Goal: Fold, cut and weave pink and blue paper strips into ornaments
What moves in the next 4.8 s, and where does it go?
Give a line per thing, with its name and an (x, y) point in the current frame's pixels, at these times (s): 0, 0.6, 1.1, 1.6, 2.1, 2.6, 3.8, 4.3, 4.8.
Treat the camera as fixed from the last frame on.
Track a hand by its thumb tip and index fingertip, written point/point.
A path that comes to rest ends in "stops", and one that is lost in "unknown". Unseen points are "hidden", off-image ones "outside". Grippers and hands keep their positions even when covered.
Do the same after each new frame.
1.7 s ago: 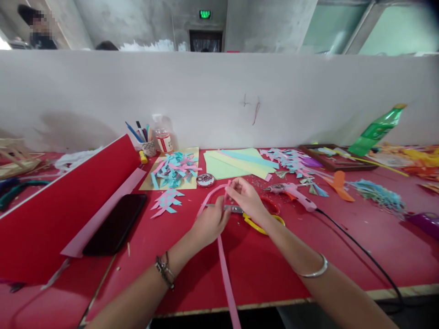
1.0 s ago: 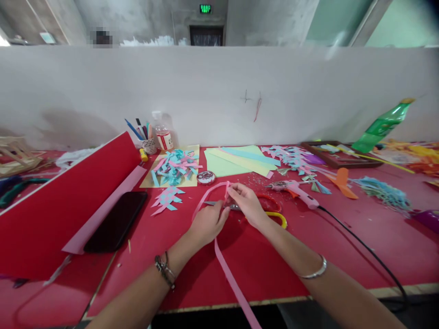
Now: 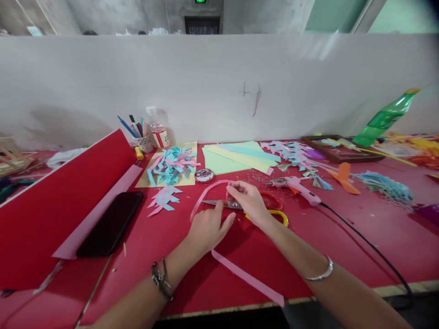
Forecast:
pink paper strip: (219, 258) (220, 249) (221, 249) (223, 249) (217, 247) (221, 247) (226, 237) (220, 233) (221, 228)
left hand: (231, 213)/(222, 208) (223, 201)/(225, 213) (217, 196)/(215, 210) (213, 193)/(211, 207) (218, 198)/(218, 214) stops
right hand: (228, 187)/(229, 192) (224, 194)/(227, 203) (217, 198)/(222, 211) (217, 199)/(224, 211) (218, 196)/(226, 210) (221, 195)/(227, 208) (223, 197)/(228, 207) (219, 198)/(226, 208) (218, 198)/(225, 209)

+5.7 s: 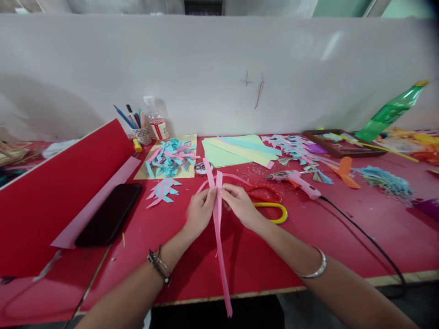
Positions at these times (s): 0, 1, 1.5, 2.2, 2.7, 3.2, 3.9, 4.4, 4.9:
pink paper strip: (217, 210) (219, 203) (210, 189) (210, 185) (212, 181) (213, 177) (212, 174) stops

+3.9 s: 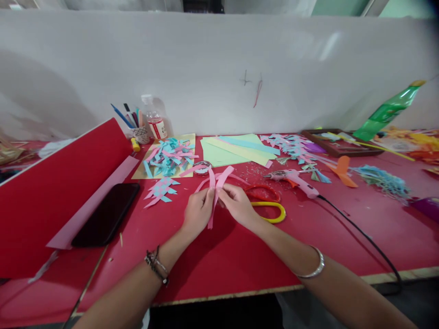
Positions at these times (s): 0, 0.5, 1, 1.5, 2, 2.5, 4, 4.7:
pink paper strip: (211, 174) (207, 176) (208, 175) (210, 174) (210, 174) (208, 176) (205, 169) (217, 192)
pink paper strip: hidden hidden hidden hidden hidden hidden (229, 182) (238, 186)
left hand: (214, 188)/(217, 203) (214, 188)/(216, 202) (211, 187)/(209, 203) (215, 190)/(216, 205) (215, 189)/(213, 204) (215, 190)/(216, 198) (206, 180)/(206, 196) (206, 203)/(203, 214)
right hand: (217, 189)/(223, 201) (220, 185)/(225, 197) (218, 190)/(223, 202) (216, 189)/(221, 200) (221, 185)/(225, 197) (219, 188)/(225, 199) (219, 187)/(224, 195) (226, 178)/(225, 181)

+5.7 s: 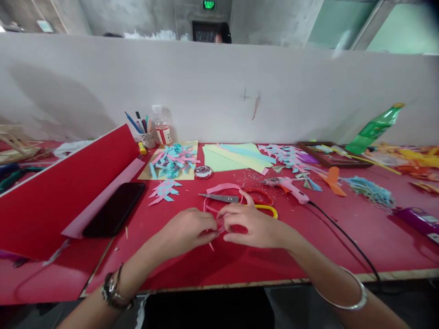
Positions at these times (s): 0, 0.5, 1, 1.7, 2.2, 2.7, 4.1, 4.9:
pink paper strip: (219, 225) (221, 224) (223, 219) (219, 216) (220, 217) (219, 217) (209, 207) (205, 216)
left hand: (217, 232)/(213, 237) (216, 231)/(217, 206) (216, 219)/(212, 231) (216, 218)/(219, 222) (219, 219)/(220, 223) (217, 219)/(219, 222) (180, 206)/(182, 214) (172, 219)/(172, 231)
right hand: (225, 237)/(230, 239) (226, 226)/(218, 220) (227, 224)/(219, 222) (227, 215)/(229, 233) (222, 219)/(226, 233) (222, 218)/(225, 232) (236, 206)/(233, 213) (238, 210)/(247, 224)

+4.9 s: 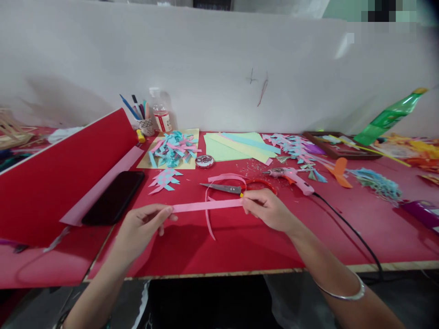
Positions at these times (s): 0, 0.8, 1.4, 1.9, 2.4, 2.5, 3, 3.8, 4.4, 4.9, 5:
pink paper strip: (207, 206) (210, 220) (155, 198) (164, 192) stops
pink paper strip: (206, 196) (206, 196) (205, 194) (217, 181) (228, 178) (221, 175) (232, 179) (226, 174) (227, 174) (226, 182) (224, 187)
left hand: (172, 209)/(172, 220) (204, 227)/(201, 246) (166, 180)/(167, 185) (216, 179)/(215, 159) (227, 181)/(231, 188) (224, 181)/(229, 189) (229, 193)/(236, 198) (212, 175)/(215, 191) (213, 178)/(217, 184) (215, 184)/(215, 190) (214, 185)/(215, 190)
right hand: (241, 200)/(250, 215) (218, 215)/(230, 223) (223, 179)/(221, 181) (234, 168)/(226, 167) (231, 172)/(225, 171) (230, 170)/(225, 172) (237, 167)/(230, 161) (245, 166)/(243, 166) (237, 172)/(234, 171) (229, 187)/(220, 172) (226, 191)/(217, 175)

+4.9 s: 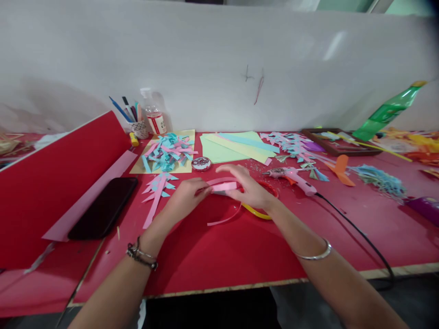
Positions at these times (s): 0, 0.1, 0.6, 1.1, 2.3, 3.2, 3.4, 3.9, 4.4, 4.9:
pink paper strip: (224, 186) (222, 191) (220, 191) (225, 176) (215, 182) (214, 184) (214, 184) (213, 184) (209, 176) (209, 168)
left hand: (212, 189)/(212, 195) (211, 190)/(213, 195) (214, 194)/(218, 196) (220, 197)/(220, 195) (209, 181)/(210, 181) (210, 183)/(213, 184) (209, 182)/(212, 184) (208, 180)/(211, 183) (190, 169)/(192, 172) (184, 166)/(185, 168)
right hand: (228, 192)/(217, 176) (224, 196)/(214, 179) (214, 195)/(209, 193) (224, 174)/(223, 181) (221, 187)/(226, 190) (218, 188)/(218, 200) (217, 190)/(216, 200) (217, 190)/(215, 200) (223, 183)/(220, 188) (232, 168)/(230, 173)

